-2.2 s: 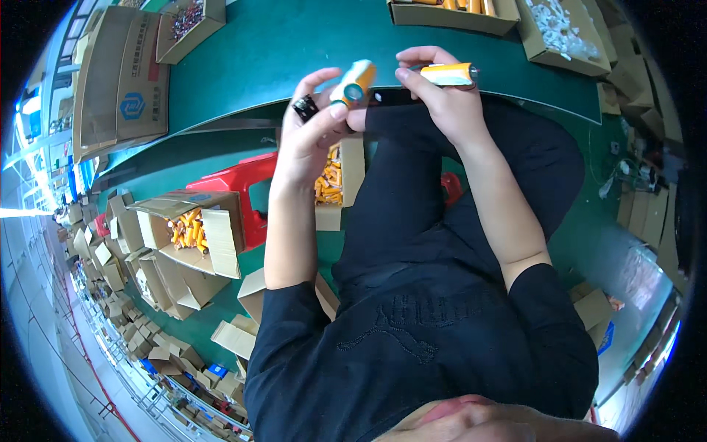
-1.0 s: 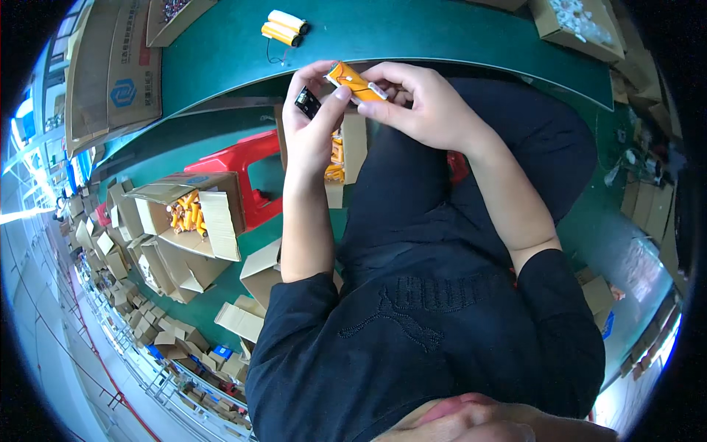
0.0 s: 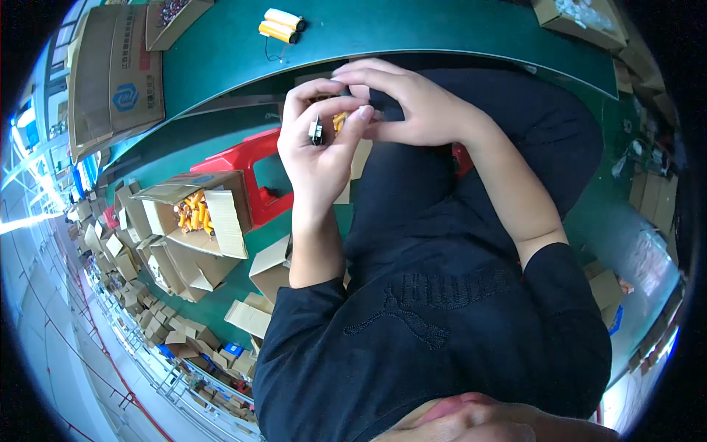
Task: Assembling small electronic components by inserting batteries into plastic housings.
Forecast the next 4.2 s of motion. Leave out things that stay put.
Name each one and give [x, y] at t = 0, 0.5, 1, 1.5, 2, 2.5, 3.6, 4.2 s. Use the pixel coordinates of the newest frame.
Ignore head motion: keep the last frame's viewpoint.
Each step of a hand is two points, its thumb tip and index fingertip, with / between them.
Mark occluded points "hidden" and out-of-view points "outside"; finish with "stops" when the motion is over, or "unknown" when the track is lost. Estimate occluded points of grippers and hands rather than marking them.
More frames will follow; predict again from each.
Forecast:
small black circuit board tester: [316, 130] [307, 151] [320, 154] [358, 159] [360, 156] [362, 153] [345, 118] [352, 118]
orange battery with wires: [377, 101] [398, 134] [405, 138] [420, 156] [424, 156] [425, 155] [407, 141] [396, 123]
left hand: [366, 115]/[359, 104] [366, 133]/[355, 115] [312, 177]/[355, 92] [342, 177]/[383, 100] [347, 169]/[390, 108] [351, 162]/[393, 110] [356, 130]/[347, 103] [362, 135]/[346, 109]
right hand: [364, 111]/[353, 94] [367, 140]/[360, 126] [373, 132]/[370, 130] [385, 161]/[375, 160] [385, 153]/[374, 153] [385, 147]/[378, 150] [369, 115]/[361, 122] [368, 119]/[367, 124]

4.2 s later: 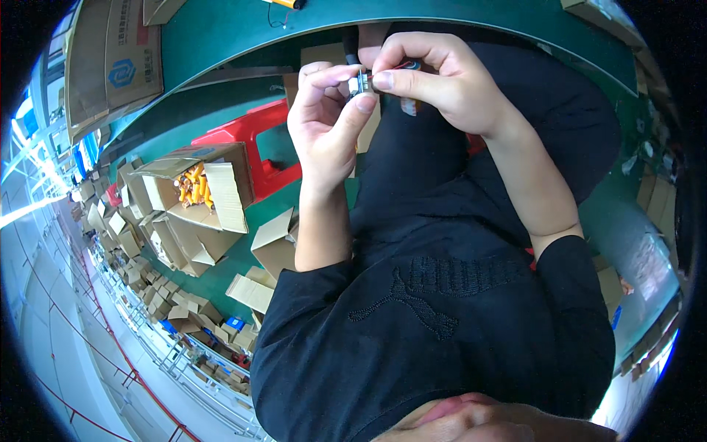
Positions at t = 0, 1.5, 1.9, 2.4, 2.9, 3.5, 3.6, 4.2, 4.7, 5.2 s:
small black circuit board tester: [360, 84] [239, 126] [263, 96] [292, 65] [327, 91] [332, 102] [334, 101] [312, 17] [350, 61] [369, 64]
orange battery with white padding: outside outside outside [332, 23] [375, 45] [384, 52] [386, 52] outside [415, 2] [405, 7]
orange battery with wires: [284, 2] [284, 2] [284, 2] [320, 35] [361, 59] [370, 68] [371, 68] outside outside outside
left hand: [371, 103]/[354, 73] [243, 113]/[231, 93] [301, 15]/outside [332, 52]/[290, 27] [377, 88]/[328, 54] [383, 101]/[337, 67] [380, 104]/[337, 68] [320, 12]/outside [383, 24]/outside [396, 29]/[377, 9]
right hand: [379, 85]/[378, 91] [367, 69]/[358, 69] [373, 75]/[364, 76] [367, 33]/outside [374, 76]/[360, 13] [383, 79]/[361, 29] [390, 66]/[364, 29] outside outside [409, 15]/outside

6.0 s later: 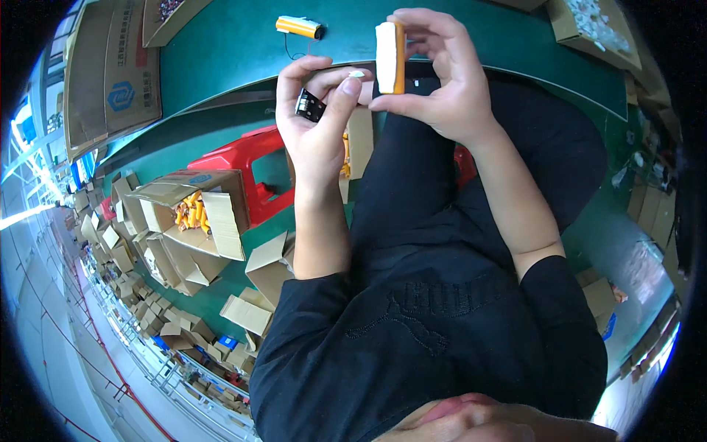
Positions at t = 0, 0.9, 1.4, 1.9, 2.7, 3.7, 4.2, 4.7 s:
small black circuit board tester: [309, 106] [512, 258] [537, 99] [589, 81] [605, 91] [414, 102] [362, 102] [326, 140]
orange battery with white padding: [390, 57] [387, 55] [394, 59] [388, 58] [394, 53] [445, 34] [436, 32] [387, 129]
small white scrap: [356, 74] [565, 227] hidden hidden hidden hidden hidden hidden
left hand: [354, 87]/[320, 58] [572, 210]/[564, 202] [568, 93]/[561, 84] [586, 81]/[592, 51] [593, 92]/[613, 37] [463, 99]/[441, 76] [417, 91]/[384, 81] [376, 114]/[333, 108]
right hand: [378, 97]/[407, 12] [371, 93]/[389, 32] [373, 94]/[393, 33] [374, 84]/[389, 37] [379, 84]/[392, 42] [501, 34]/[429, 2] [465, 38]/outside [383, 101]/[358, 68]

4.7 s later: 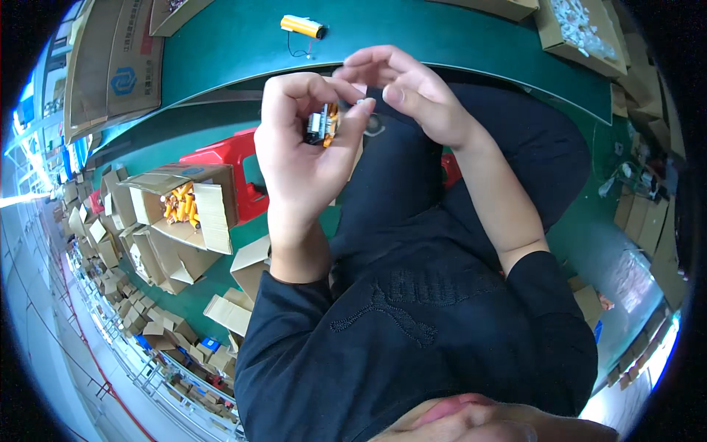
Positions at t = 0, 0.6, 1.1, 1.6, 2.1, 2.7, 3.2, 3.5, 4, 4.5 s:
small black circuit board tester: [317, 125] [309, 118] [353, 122] [361, 128] [348, 135] [352, 133] [352, 130] [352, 130] [357, 130] [348, 135]
orange battery with white padding: [374, 122] [405, 107] [402, 122] [403, 131] [406, 148] [408, 148] [409, 147] [409, 145] [407, 147] [408, 128]
left hand: [364, 104]/[326, 95] [352, 116]/[337, 89] [383, 140]/[365, 73] [388, 142]/[369, 95] [378, 150]/[363, 103] [379, 150]/[367, 104] [377, 145]/[369, 104] [376, 143]/[372, 106] [380, 140]/[374, 104] [362, 153]/[350, 112]
right hand: [372, 95]/[350, 65] [374, 108]/[365, 104] [397, 99]/[392, 97] [393, 98]/[387, 107] [372, 120]/[375, 129] [373, 120]/[378, 130] [374, 117]/[378, 128] [376, 115]/[377, 123] [377, 110]/[375, 118] [374, 123]/[370, 125]

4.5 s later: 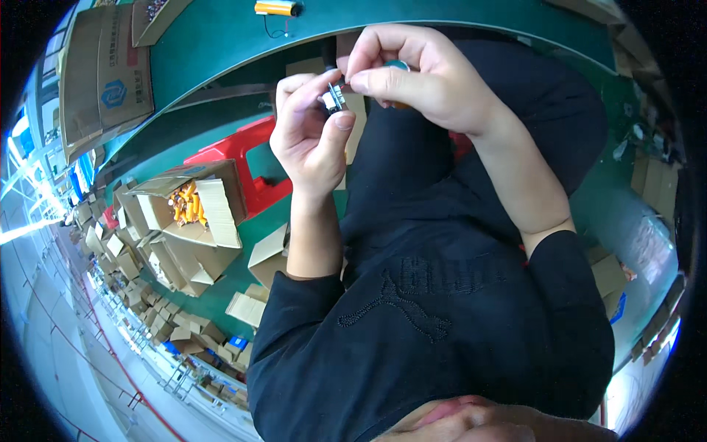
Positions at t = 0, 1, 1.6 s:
small black circuit board tester: [334, 99] hidden [257, 250]
orange battery with white padding: [395, 81] [369, 263] outside
left hand: [351, 116]/[332, 75] [259, 265]/[243, 246] [232, 254]/[226, 238]
right hand: [356, 80]/[353, 83] [344, 251]/[333, 249] outside

